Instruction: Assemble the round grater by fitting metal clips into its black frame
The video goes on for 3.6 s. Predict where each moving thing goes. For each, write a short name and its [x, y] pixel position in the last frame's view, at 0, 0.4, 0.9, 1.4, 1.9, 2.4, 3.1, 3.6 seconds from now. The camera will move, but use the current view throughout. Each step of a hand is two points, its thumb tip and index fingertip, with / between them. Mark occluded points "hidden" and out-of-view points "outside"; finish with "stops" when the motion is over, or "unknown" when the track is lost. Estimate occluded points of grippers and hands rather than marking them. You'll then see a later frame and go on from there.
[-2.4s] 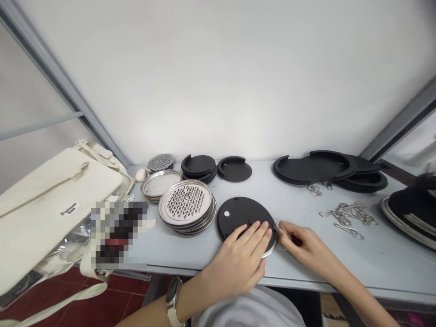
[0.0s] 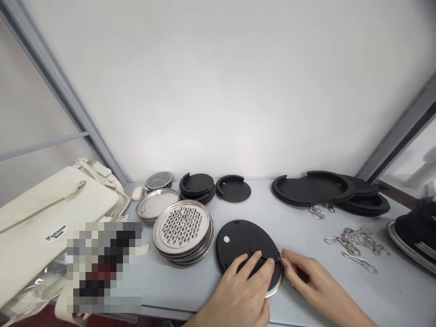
left hand: [274, 300]/[276, 266] [274, 299]/[275, 265] [273, 300]/[276, 266] [269, 299]/[278, 267] [269, 298]/[277, 267] [269, 298]/[278, 268] [268, 299]/[278, 268] [265, 297]/[276, 268]

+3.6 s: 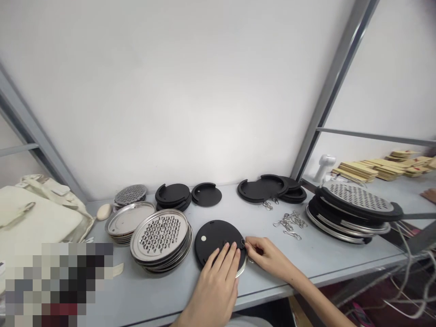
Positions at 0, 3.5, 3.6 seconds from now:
left hand: [236, 278]/[242, 252] [231, 255]/[236, 240] [243, 269]/[247, 244]

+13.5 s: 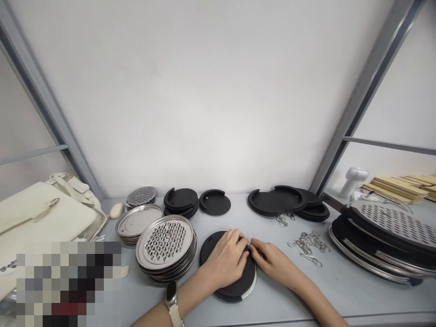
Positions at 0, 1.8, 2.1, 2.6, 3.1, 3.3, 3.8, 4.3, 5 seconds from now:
round black grater frame with metal disc: [228, 265] [225, 249] [226, 251] [228, 263] stops
left hand: [246, 253]/[251, 250] [243, 250]/[245, 239] [241, 252]/[247, 243] [245, 250]/[250, 246] [246, 252]/[253, 247] [246, 252]/[253, 247] [246, 251]/[253, 245] [247, 252]/[256, 247] [247, 251]/[255, 249]

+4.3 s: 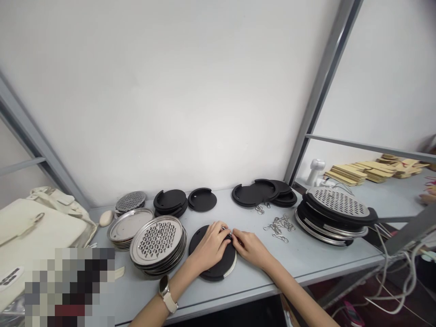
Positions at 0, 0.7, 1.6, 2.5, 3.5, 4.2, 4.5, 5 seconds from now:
left hand: [228, 240]/[235, 235] [228, 239]/[235, 237] [228, 239]/[235, 237] [228, 238]/[233, 234] [227, 239]/[234, 225] stops

